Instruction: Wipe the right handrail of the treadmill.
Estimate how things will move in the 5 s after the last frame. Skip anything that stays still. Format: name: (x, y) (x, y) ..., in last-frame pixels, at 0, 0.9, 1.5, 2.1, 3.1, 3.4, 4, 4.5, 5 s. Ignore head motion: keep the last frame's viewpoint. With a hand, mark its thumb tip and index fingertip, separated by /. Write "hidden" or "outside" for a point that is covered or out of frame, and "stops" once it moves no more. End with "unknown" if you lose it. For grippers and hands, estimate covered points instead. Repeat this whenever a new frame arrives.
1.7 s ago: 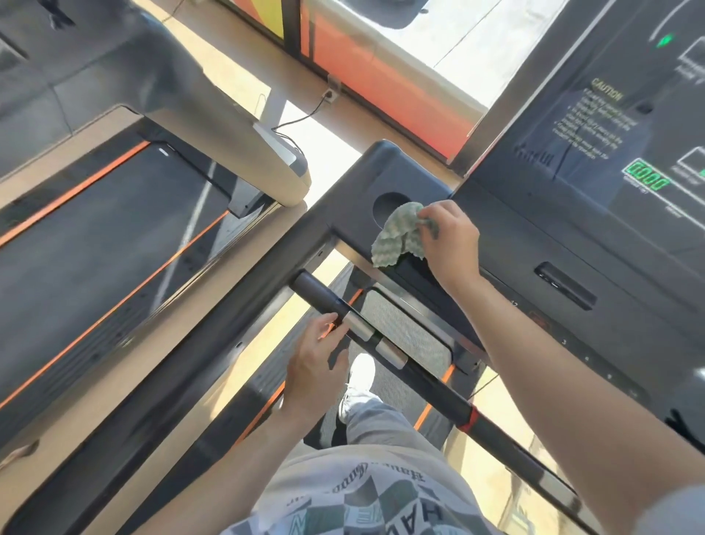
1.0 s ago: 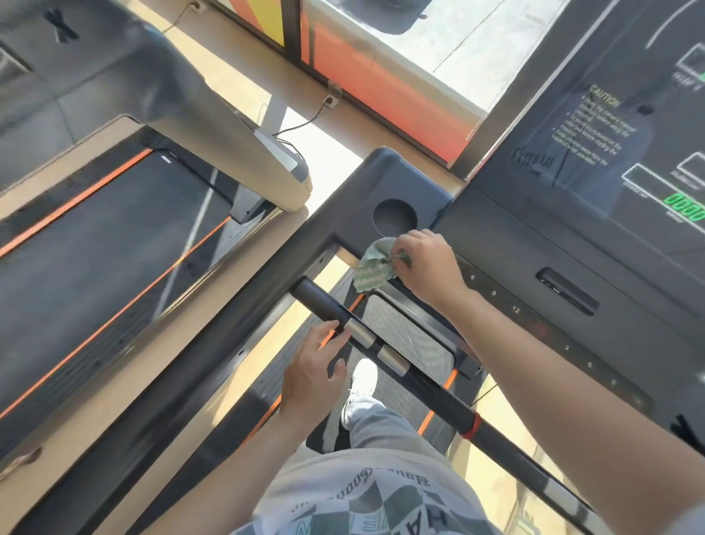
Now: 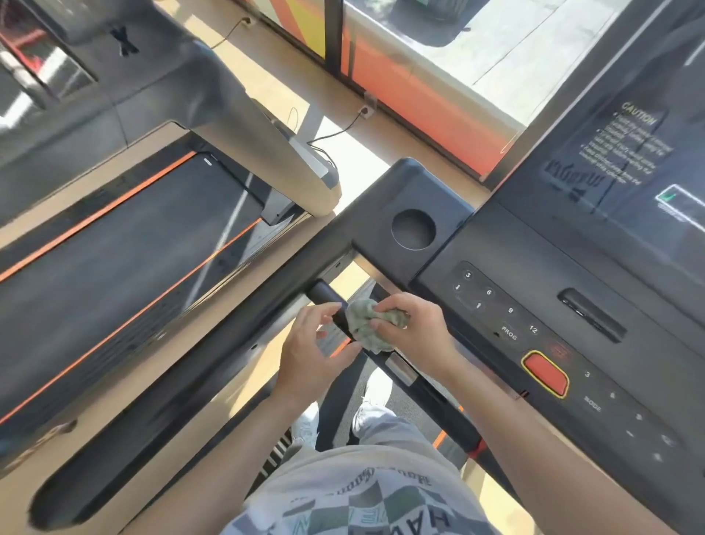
green striped cleaning cloth: (369, 324) (352, 327) (331, 300) (398, 358) (459, 396) (491, 365) (439, 408) (446, 414) (368, 336)
left hand: (360, 343)/(343, 310) (343, 337)/(337, 326) (324, 304)/(318, 304) (386, 367)/(375, 367) (426, 357)/(434, 354) (441, 340)/(456, 338) (410, 401)/(423, 387) (430, 418)/(447, 394) (350, 343)/(355, 316)
right hand: (375, 325)/(376, 315) (367, 339)/(361, 316) (335, 290)/(333, 282) (410, 370)/(412, 368) (502, 414)/(508, 416) (512, 416)/(518, 420) (446, 441)/(453, 413) (444, 439)/(457, 420) (375, 363)/(384, 348)

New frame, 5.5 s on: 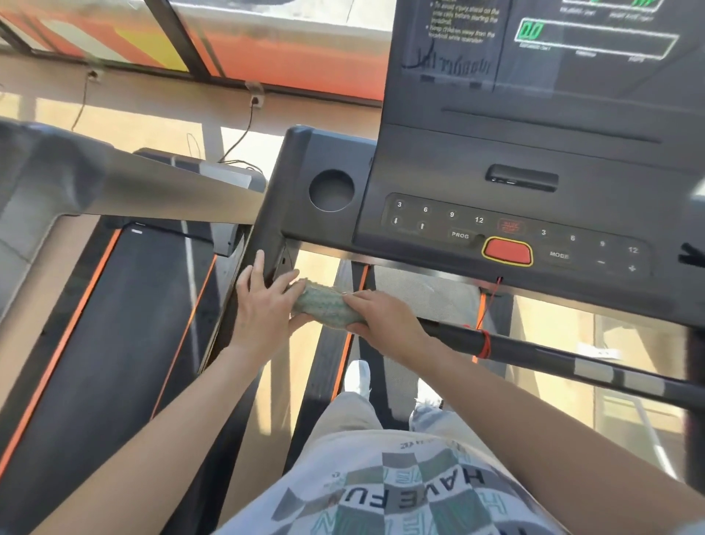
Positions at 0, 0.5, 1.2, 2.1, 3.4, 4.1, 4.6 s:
green striped cleaning cloth: (326, 304) (449, 333) (527, 359) (671, 394) (571, 379) (556, 391) (554, 386)
left hand: (306, 313)/(296, 286) (433, 354)/(434, 322) (515, 364)/(526, 344) (660, 400)/(674, 374) (547, 367)/(552, 360) (514, 358)/(529, 341) (499, 371)/(515, 371)
right hand: (346, 323)/(346, 301) (464, 360)/(461, 339) (536, 374)/(542, 353) (688, 413)/(697, 390) (578, 413)/(577, 414) (585, 380)/(560, 378) (579, 370)/(543, 362)

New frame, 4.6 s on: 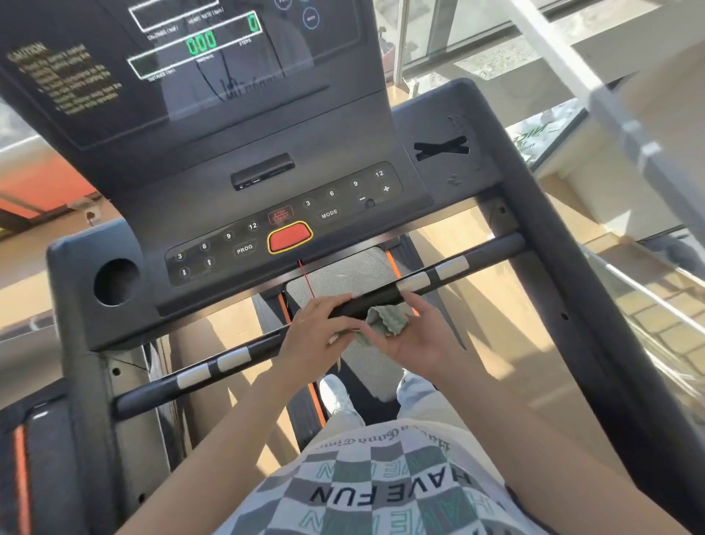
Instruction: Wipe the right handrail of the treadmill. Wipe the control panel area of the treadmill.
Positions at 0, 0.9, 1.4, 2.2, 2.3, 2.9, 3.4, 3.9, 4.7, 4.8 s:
green striped cleaning cloth: (388, 319) (379, 327) (490, 282) (351, 357) (342, 362) (278, 386) (289, 357) (194, 398) (172, 411) (163, 415)
left hand: (350, 334)/(362, 325) (323, 337)/(339, 303) (335, 332)/(341, 304) (325, 347)/(331, 327) (329, 358)/(330, 333) (268, 398)/(271, 392) (269, 363)/(287, 347) (168, 410)/(198, 382) (150, 422)/(178, 394) (137, 430)/(162, 400)
right hand: (396, 293)/(370, 305) (401, 289)/(365, 299) (521, 256)/(477, 259) (361, 334)/(346, 338) (345, 348)/(329, 346) (314, 350)/(297, 333) (320, 345)/(296, 334) (315, 348)/(293, 329) (310, 356)/(286, 333) (308, 354)/(284, 333)

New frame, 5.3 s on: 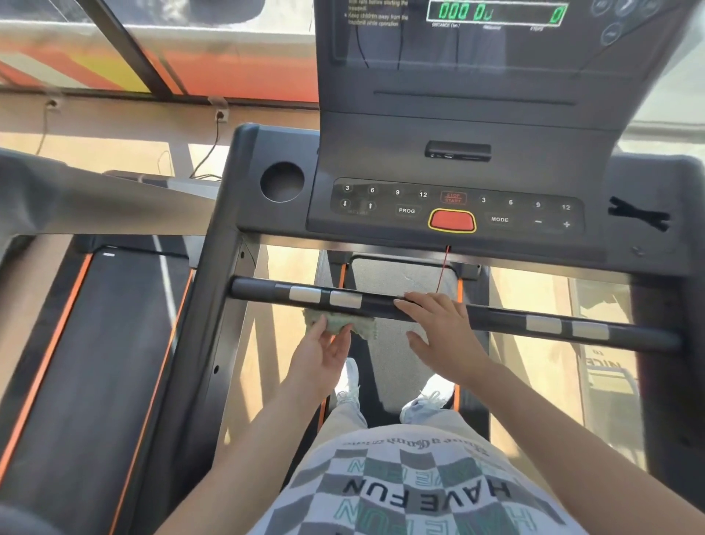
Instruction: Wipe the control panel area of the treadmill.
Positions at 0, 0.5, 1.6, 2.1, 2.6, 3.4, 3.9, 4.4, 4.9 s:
green striped cleaning cloth: (339, 323) (446, 318) (677, 252) (669, 209) (676, 158) (652, 237) (698, 175) (704, 241) outside
left hand: (329, 317)/(335, 314) (445, 326)/(453, 327) (634, 256)/(655, 242) (655, 253)/(644, 217) (664, 177)/(663, 149) (634, 275)/(633, 241) (684, 184)/(691, 160) (682, 252)/outside (702, 245)/(704, 242)
right hand: (409, 329)/(398, 299) (454, 329)/(456, 273) (677, 276)/outside (666, 237)/(679, 210) (674, 183)/(681, 153) (645, 282)/(654, 257) (690, 202)/(700, 181) outside outside

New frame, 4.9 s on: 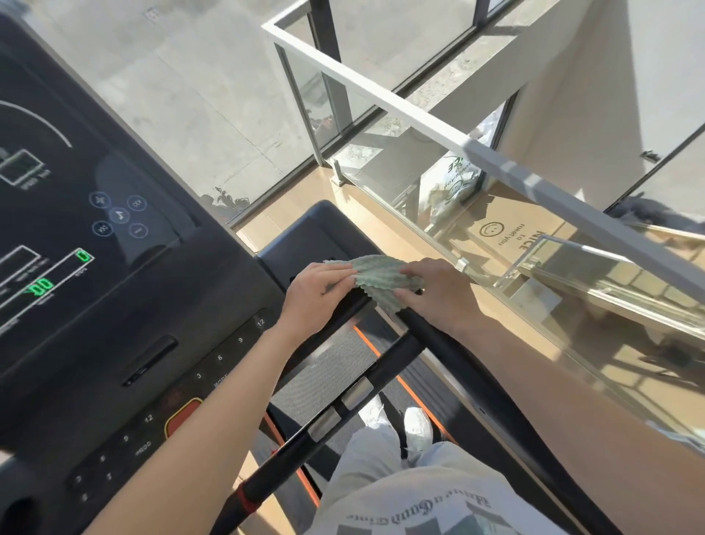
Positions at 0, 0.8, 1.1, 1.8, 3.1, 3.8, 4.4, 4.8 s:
green striped cleaning cloth: (380, 279) (389, 272) (393, 268) (399, 242) (348, 239) (460, 357) (597, 498) outside
left hand: (350, 278)/(356, 268) (375, 253)/(381, 253) (390, 241)/(389, 232) (373, 267)/(376, 268) (346, 240)/(357, 217) (453, 368)/(469, 335) (572, 504)/(608, 469) outside
right hand: (395, 290)/(399, 273) (392, 252)/(392, 254) (403, 220)/(401, 222) (409, 277)/(410, 277) (354, 262)/(365, 231) (465, 396)/(486, 351) outside/(638, 508) outside

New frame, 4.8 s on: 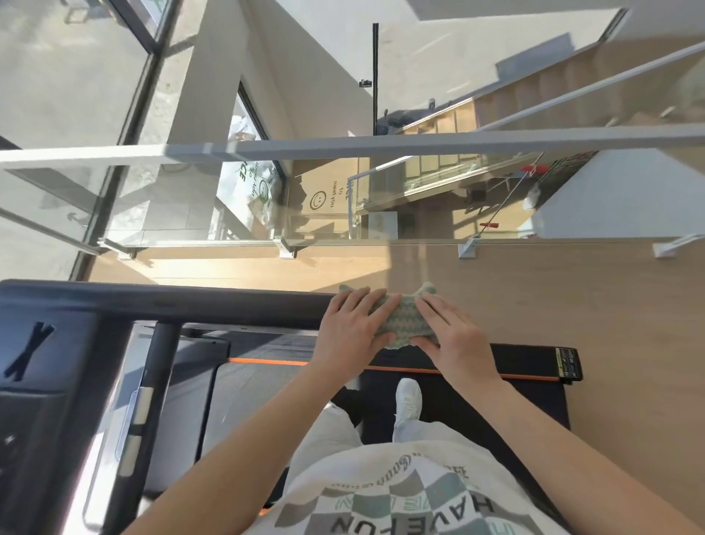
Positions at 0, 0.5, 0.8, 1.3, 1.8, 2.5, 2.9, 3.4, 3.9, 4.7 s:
green striped cleaning cloth: (399, 318) (442, 323) (447, 318) (411, 316) (303, 309) (172, 297) (110, 290) (82, 289) (140, 290) (249, 298)
left hand: (393, 332)/(393, 294) (447, 334)/(448, 309) (455, 328)/(456, 302) (400, 331)/(401, 296) (295, 322)/(292, 290) (163, 303)/(164, 284) (94, 286)/(98, 283) (73, 272)/(81, 281) (136, 277)/(154, 284) (244, 289)/(263, 290)
right hand: (416, 346)/(422, 301) (459, 354)/(450, 323) (453, 337)/(450, 313) (416, 331)/(414, 297) (310, 319)/(305, 288) (178, 303)/(182, 280) (111, 287)/(120, 281) (77, 280)/(89, 281) (161, 282)/(163, 284) (260, 290)/(262, 289)

